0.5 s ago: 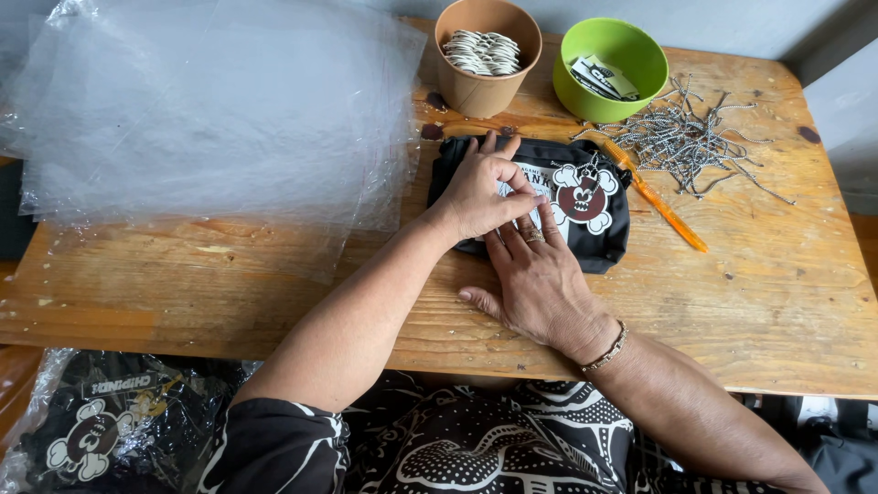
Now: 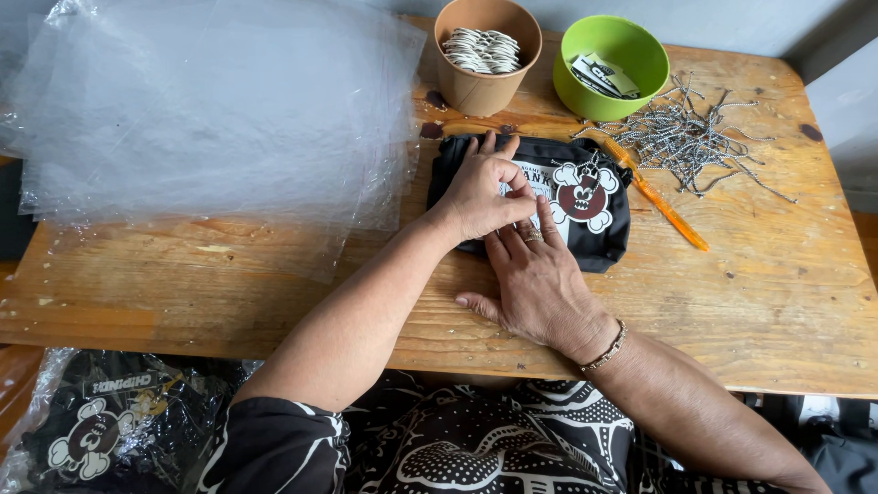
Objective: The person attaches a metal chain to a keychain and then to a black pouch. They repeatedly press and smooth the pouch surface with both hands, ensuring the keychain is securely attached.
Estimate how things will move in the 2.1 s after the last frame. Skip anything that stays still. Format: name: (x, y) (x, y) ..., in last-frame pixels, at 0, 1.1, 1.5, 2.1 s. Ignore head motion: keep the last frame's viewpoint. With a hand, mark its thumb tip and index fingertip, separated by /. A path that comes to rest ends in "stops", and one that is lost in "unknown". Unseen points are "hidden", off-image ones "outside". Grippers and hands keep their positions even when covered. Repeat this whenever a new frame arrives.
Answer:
left hand: (533, 206)/(533, 201) (537, 165)/(529, 182) (543, 203)/(536, 200) (539, 200)/(538, 193)

